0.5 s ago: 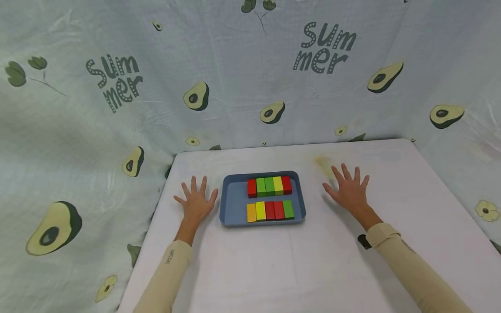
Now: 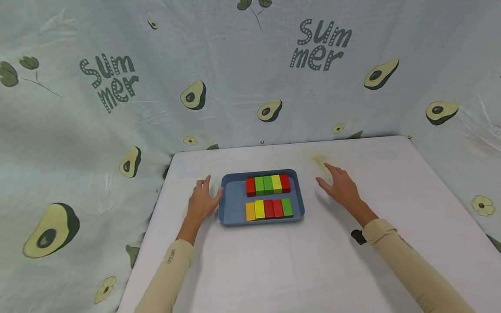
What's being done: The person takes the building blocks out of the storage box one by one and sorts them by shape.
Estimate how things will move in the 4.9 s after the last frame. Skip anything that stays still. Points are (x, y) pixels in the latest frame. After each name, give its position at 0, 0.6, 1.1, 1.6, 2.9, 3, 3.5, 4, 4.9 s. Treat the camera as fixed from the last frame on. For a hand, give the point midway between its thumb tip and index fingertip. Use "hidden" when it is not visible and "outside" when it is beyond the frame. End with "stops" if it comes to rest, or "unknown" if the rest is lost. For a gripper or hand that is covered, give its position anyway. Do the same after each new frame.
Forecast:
red block: (285, 183) (285, 183) (285, 183) (285, 183) (285, 183) (285, 183) (285, 183) (286, 179) (304, 169)
left hand: (212, 182) (216, 185) (219, 188) stops
right hand: (318, 172) (302, 175) (295, 177) (291, 179) (285, 182) (285, 183) (285, 183) (286, 179) (304, 171)

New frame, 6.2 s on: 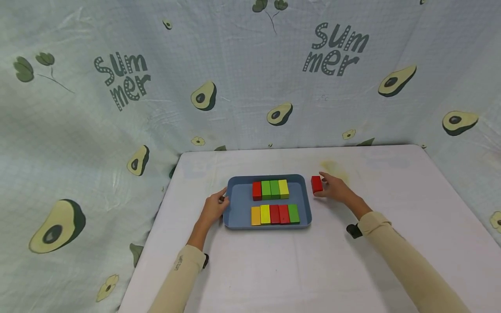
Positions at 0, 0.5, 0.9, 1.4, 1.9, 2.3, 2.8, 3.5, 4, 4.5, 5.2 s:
right hand: (314, 183) (299, 179) (290, 186) (283, 188) (283, 188) (282, 189) stops

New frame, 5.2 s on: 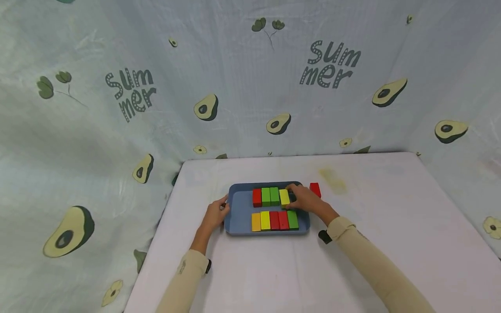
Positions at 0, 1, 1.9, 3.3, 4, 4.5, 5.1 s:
yellow block: (284, 197) (285, 198) (284, 197) (327, 185) (326, 188) stops
right hand: (282, 199) (282, 200) (282, 198) (325, 185) (324, 189) stops

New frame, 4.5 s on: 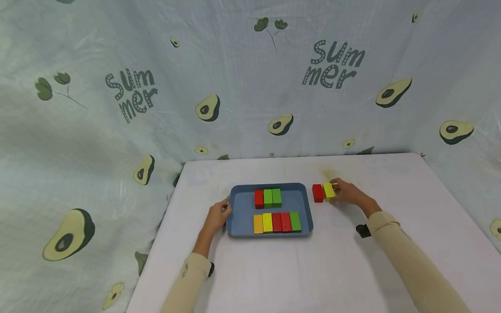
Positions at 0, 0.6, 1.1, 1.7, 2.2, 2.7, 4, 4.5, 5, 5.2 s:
green block: (277, 197) (277, 197) (277, 197) (277, 197) (277, 197) (277, 197) (283, 194) (303, 179) (326, 175) (331, 175)
right hand: (326, 192) (328, 192) (328, 192) (309, 176) (281, 189) (275, 194) (280, 193) (301, 179) (322, 176) (327, 175)

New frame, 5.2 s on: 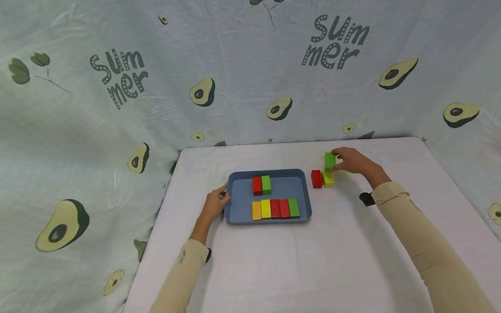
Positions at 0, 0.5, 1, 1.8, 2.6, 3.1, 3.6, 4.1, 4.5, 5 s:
green block: (330, 162) (333, 168) (340, 175) stops
right hand: (327, 163) (331, 168) (337, 174) (327, 169) (293, 169) (282, 173) (274, 178) (269, 177) (268, 180) (266, 181)

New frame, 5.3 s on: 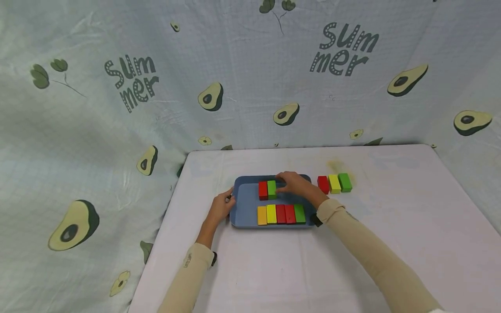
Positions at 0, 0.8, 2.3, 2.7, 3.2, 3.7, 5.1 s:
green block: (272, 190) (273, 189) (280, 184) (284, 183) (289, 180) (294, 178) (309, 175)
right hand: (272, 186) (272, 190) (277, 184) (281, 183) (286, 181) (292, 179) (307, 175)

